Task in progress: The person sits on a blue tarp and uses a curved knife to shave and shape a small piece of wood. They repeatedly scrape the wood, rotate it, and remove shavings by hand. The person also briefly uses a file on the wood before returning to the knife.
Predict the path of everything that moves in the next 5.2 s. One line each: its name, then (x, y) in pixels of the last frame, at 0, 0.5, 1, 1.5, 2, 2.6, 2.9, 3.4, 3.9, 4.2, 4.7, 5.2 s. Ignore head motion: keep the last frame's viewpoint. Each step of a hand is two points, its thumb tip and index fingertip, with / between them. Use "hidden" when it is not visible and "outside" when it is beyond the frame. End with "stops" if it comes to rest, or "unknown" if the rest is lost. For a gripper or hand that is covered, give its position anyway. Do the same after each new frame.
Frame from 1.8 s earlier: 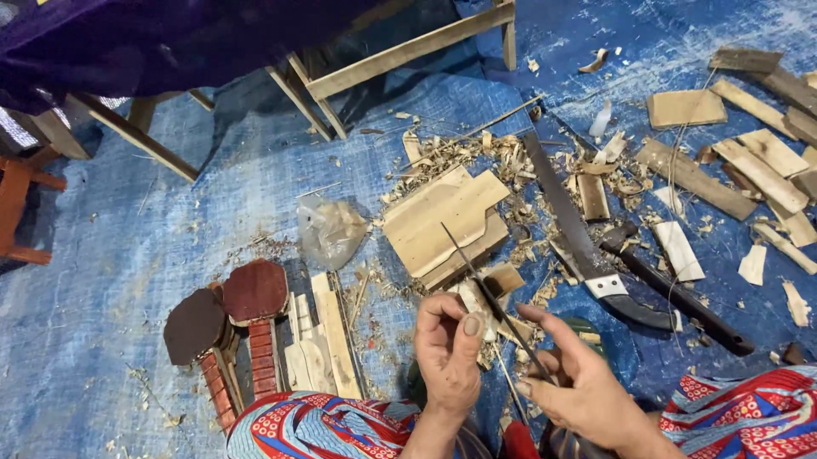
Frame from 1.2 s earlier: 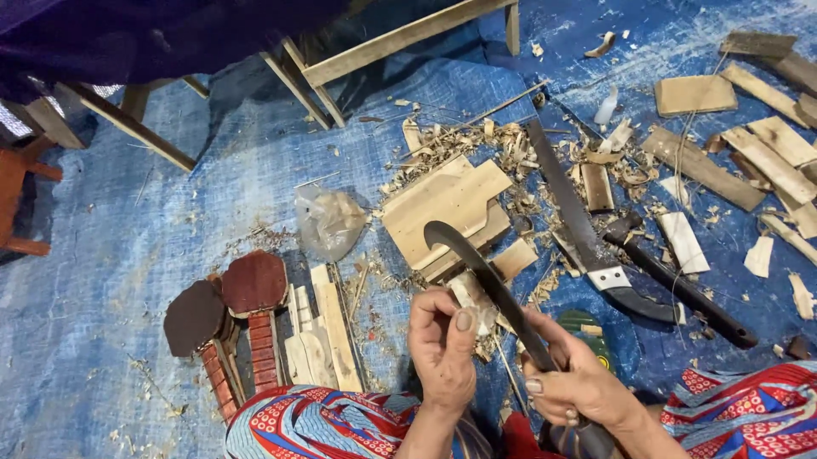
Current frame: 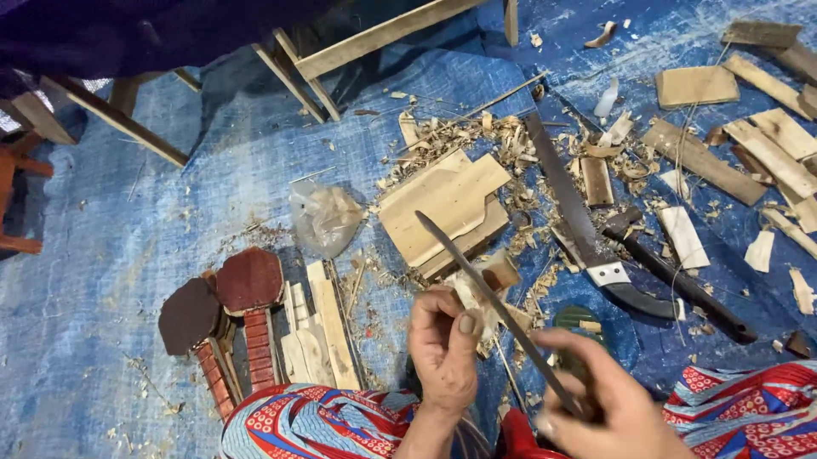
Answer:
curved knife: (517, 329) (509, 314) (509, 307) (515, 331) (522, 317) (516, 315) (522, 322) (523, 319) (529, 332) (525, 323) (530, 338) (527, 325)
right hand: (538, 408)/(534, 330) (516, 372)/(514, 316) (519, 369)/(515, 315) (540, 426)/(533, 353) (530, 382)/(519, 330) (522, 378)/(519, 326) (525, 382)/(516, 331) (525, 373)/(523, 329) (536, 402)/(535, 345) (530, 375)/(526, 335) (539, 409)/(536, 357) (522, 365)/(527, 336)

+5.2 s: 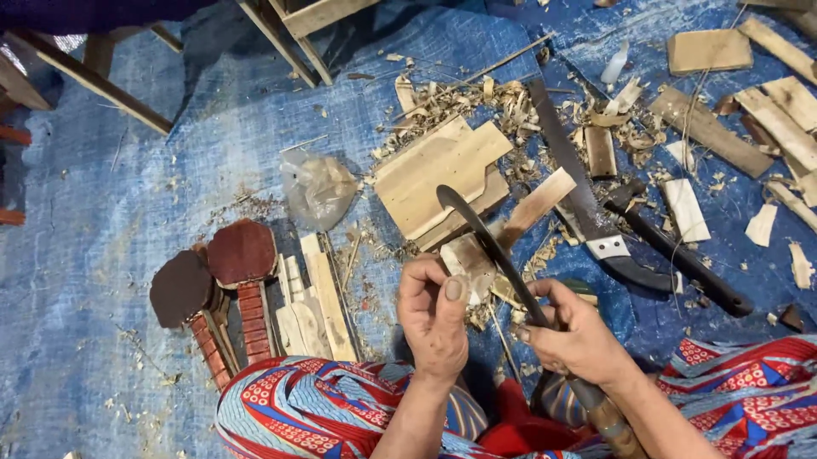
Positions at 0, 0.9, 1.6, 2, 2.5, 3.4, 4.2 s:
curved knife: (523, 292) (537, 313) outside outside outside (531, 385) (501, 199)
small pale wood piece with brown streaks: (467, 263) (438, 235) (416, 217) (417, 222) (418, 225) (417, 253) (391, 212)
left hand: (455, 283)/(446, 284) (388, 247)/(387, 237) (406, 196)/(373, 190) (383, 196)/(390, 196) (396, 208)/(386, 189) (352, 244)/(366, 226) (313, 204)/(364, 195)
right hand: (518, 332)/(524, 303) (533, 311)/(541, 287) (537, 391)/(552, 350) (549, 396)/(564, 359) (537, 414)/(551, 361) (579, 353)/(571, 338) (541, 254)/(555, 235)

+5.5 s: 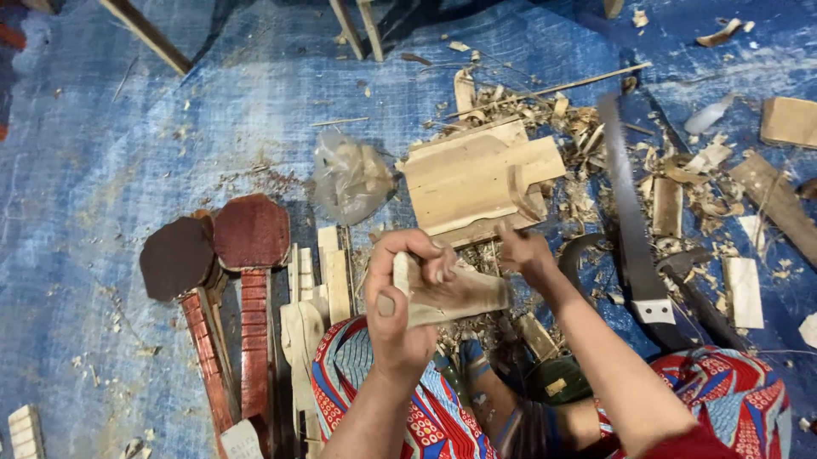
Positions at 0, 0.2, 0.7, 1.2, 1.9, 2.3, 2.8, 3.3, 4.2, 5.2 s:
curved knife: (574, 283) (583, 308) (713, 401) (714, 437) (684, 453) (698, 458) outside outside outside outside
small pale wood piece with brown streaks: (453, 289) (453, 286) (543, 271) (540, 298) (540, 300) (541, 291) (546, 303) (547, 301) (530, 291) (534, 304)
left hand: (394, 292)/(429, 257) (381, 266)/(418, 250) (498, 222)/(509, 217) (450, 292)/(455, 272) (430, 292)/(451, 255) (434, 286)/(466, 224) (451, 292)/(473, 216) (449, 299)/(454, 213) (414, 272)/(411, 195) (450, 280)/(442, 188)
right hand: (502, 226)/(517, 237) (562, 310)/(577, 295) (638, 379)/(633, 371) (545, 377)/(540, 374) (543, 390)/(541, 385) (538, 393)/(540, 392) (545, 373)/(543, 366) (532, 408)/(535, 404) (529, 397)/(545, 400) (549, 366)/(560, 368)

